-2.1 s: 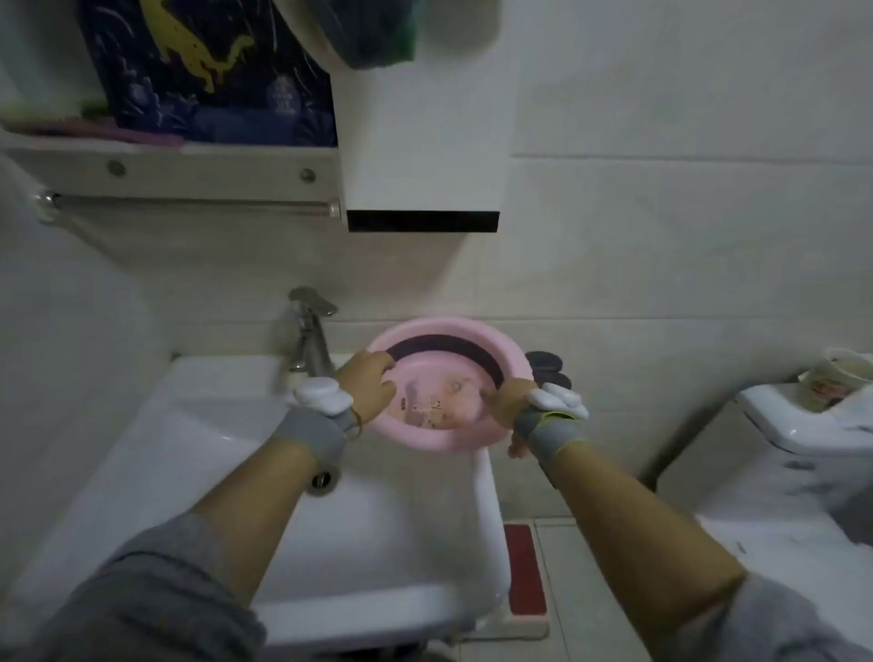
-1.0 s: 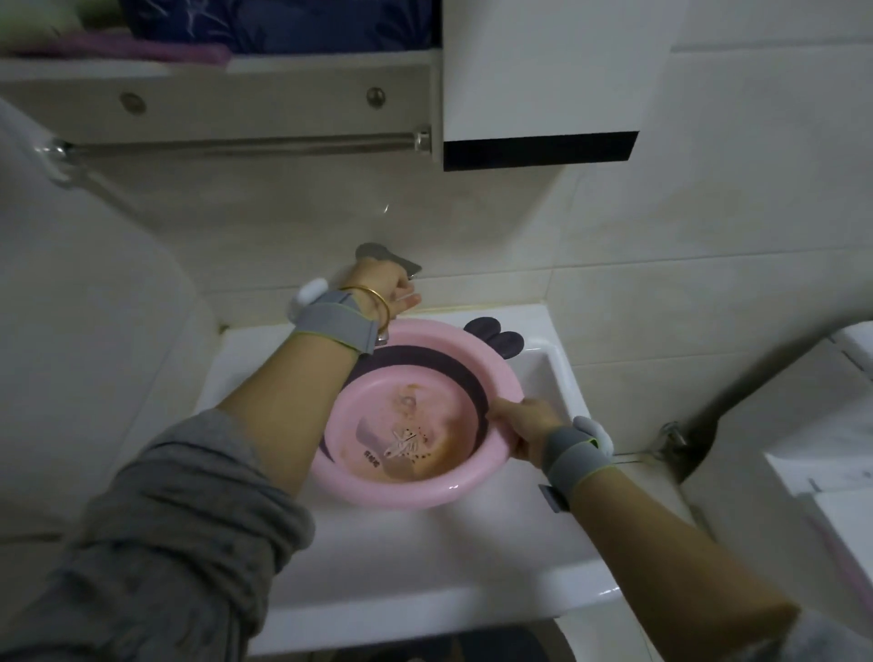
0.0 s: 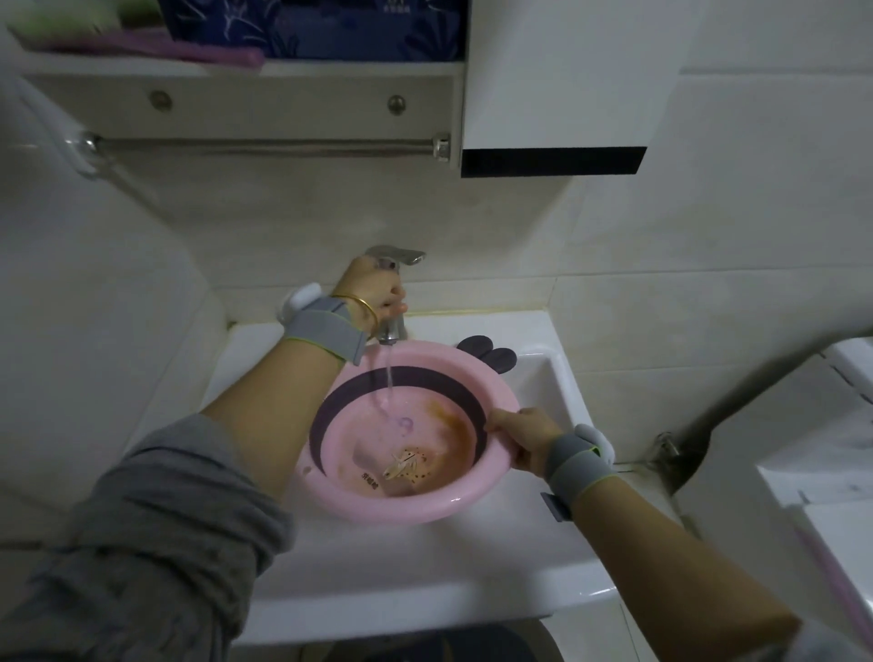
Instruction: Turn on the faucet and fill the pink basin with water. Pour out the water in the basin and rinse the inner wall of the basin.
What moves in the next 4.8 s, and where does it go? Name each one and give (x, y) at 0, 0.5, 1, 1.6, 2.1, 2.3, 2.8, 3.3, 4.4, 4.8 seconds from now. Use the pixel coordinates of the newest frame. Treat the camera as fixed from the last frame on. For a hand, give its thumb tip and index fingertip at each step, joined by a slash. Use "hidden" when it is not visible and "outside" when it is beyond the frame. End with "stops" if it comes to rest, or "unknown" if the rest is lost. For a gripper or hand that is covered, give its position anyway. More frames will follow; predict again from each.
pink collapsible basin: (405, 433) (428, 440) (413, 432) (422, 441) (413, 459) (410, 460) (415, 465) (406, 471) (498, 418) (506, 414)
left hand: (392, 289)/(404, 274) (327, 450)/(305, 447) (323, 440)/(306, 419) (324, 472)/(318, 465) (331, 473)/(314, 460) (322, 469)/(307, 456) (325, 509)/(312, 504) (313, 482)/(302, 470) (343, 470)/(328, 464) (342, 464)/(332, 458)
right hand: (483, 426)/(492, 423) (497, 422)/(508, 422) (482, 460)/(486, 443) (492, 421)/(502, 413) (485, 474)/(491, 461) (482, 474)/(488, 461) (492, 445)/(507, 421) (484, 476)/(489, 465) (473, 408)/(466, 381) (478, 407)/(468, 383)

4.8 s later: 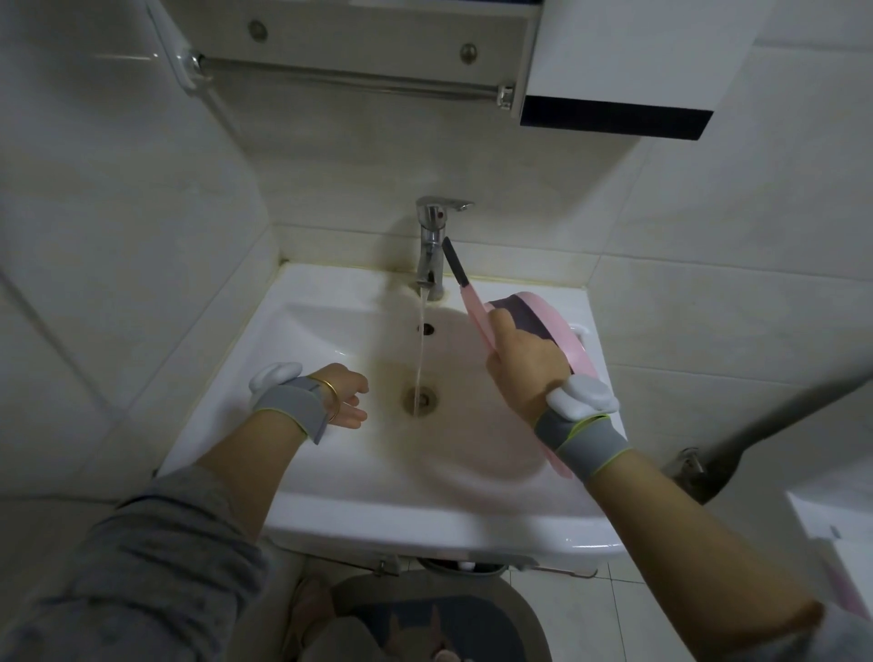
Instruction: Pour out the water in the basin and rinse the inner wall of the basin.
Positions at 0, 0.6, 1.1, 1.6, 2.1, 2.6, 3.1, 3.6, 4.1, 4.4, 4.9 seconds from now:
pink collapsible basin: (529, 358) (490, 376) (461, 393) (427, 408) (448, 392) (462, 367) (430, 381) (403, 392) (423, 388) (449, 365) (434, 384)
left hand: (366, 390)/(358, 387) (364, 393)/(355, 392) (361, 394)/(352, 402) (348, 356)/(344, 362) (353, 403)/(348, 410) (377, 410)/(379, 418) (342, 386)/(330, 386) (335, 341)/(317, 346) (330, 373)/(324, 379) (358, 407)/(361, 416) (345, 403)/(340, 402)
right hand: (502, 346)/(496, 325) (512, 340)/(521, 326) (541, 377)/(544, 368) (511, 402)/(511, 403) (526, 344)/(534, 347) (517, 343)/(541, 346) (502, 413)/(516, 419) (470, 442)/(473, 448) (512, 359)/(524, 361) (515, 323)/(536, 338) (514, 418)/(519, 417)

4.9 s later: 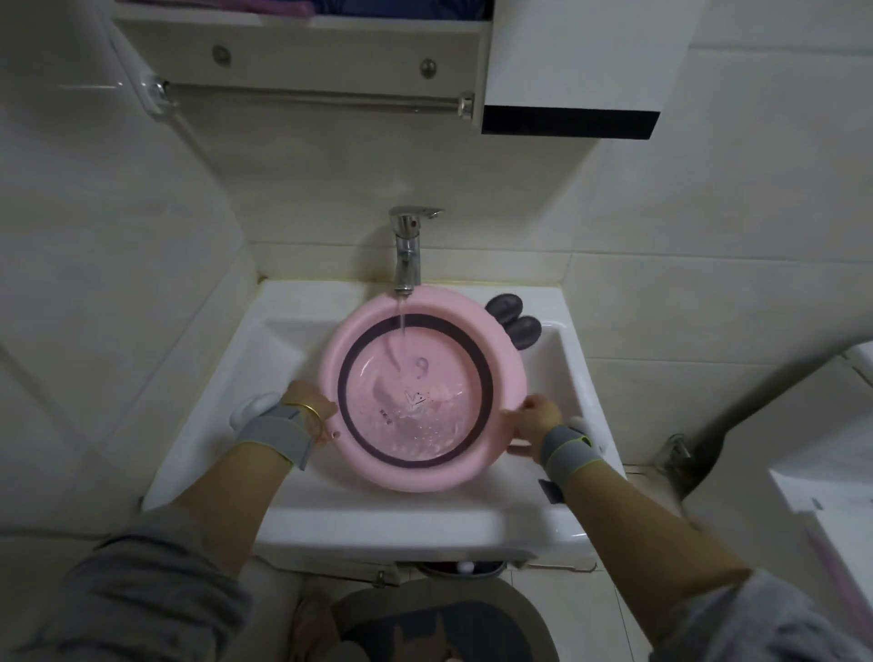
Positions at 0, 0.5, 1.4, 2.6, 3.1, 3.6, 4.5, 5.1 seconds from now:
pink collapsible basin: (420, 389) (397, 403) (440, 387) (420, 399) (466, 378) (501, 359) (455, 390) (425, 414)
left hand: (333, 414)/(327, 414) (338, 358)/(312, 361) (356, 437)/(356, 444) (325, 414)/(322, 422) (353, 398)/(348, 404) (366, 378)/(365, 388) (354, 391)/(351, 394) (338, 367)/(332, 375)
right hand: (500, 416)/(505, 415) (473, 449)/(475, 452) (492, 351)/(512, 346) (489, 377)/(493, 383) (505, 355)/(516, 346) (523, 346)/(520, 341) (521, 369)/(526, 368) (516, 414)/(515, 411)

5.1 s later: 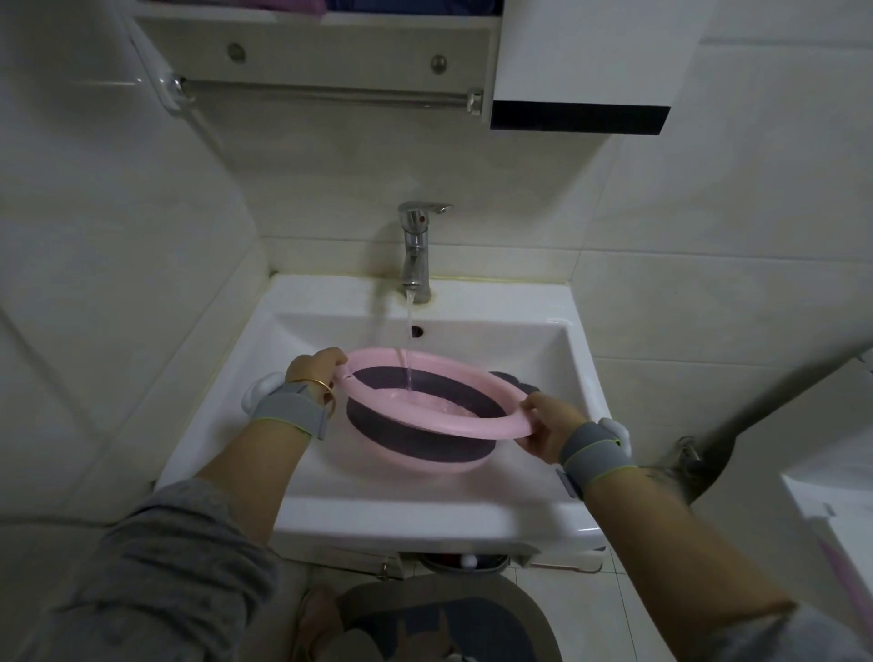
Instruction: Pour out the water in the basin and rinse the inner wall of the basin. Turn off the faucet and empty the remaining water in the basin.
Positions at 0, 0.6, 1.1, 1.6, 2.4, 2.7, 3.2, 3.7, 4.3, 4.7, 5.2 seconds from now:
pink collapsible basin: (430, 407) (407, 403) (423, 393) (447, 379) (433, 380) (441, 388) (425, 392) (432, 404) (446, 401) (430, 405) (447, 386)
left hand: (344, 359)/(339, 367) (332, 336)/(323, 352) (324, 386)/(320, 393) (351, 399)/(360, 397) (410, 255)/(415, 204) (422, 255)/(427, 207) (392, 292)/(393, 261) (345, 378)/(337, 368) (348, 407)/(344, 413) (355, 359)/(344, 365) (356, 400)/(357, 411)
right hand: (520, 408)/(519, 406) (477, 418)/(479, 431) (489, 372)/(503, 381) (506, 389)/(525, 381) (500, 396)/(518, 393) (510, 400)/(532, 393) (493, 391)/(515, 388) (505, 433)/(511, 419) (526, 396)/(537, 378) (507, 431)/(506, 430) (512, 344)/(523, 340)

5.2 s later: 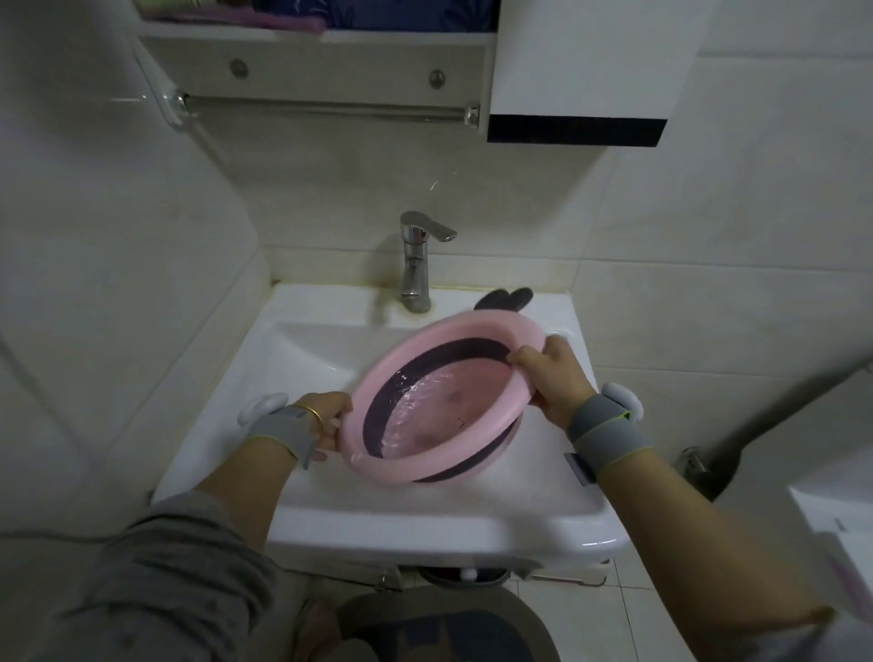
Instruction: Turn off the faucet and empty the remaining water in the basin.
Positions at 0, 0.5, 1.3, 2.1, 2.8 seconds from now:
pink collapsible basin: (443, 397) (499, 372) (536, 329) (550, 315) (561, 322)
left hand: (352, 411)/(353, 422) (377, 387)/(365, 389) (408, 375)/(399, 383) (459, 367)/(456, 383) (491, 361)/(474, 337)
right hand: (508, 355)/(520, 352) (500, 362)/(511, 344) (521, 375)/(513, 356) (597, 315)/(620, 316) (611, 350)/(627, 364)

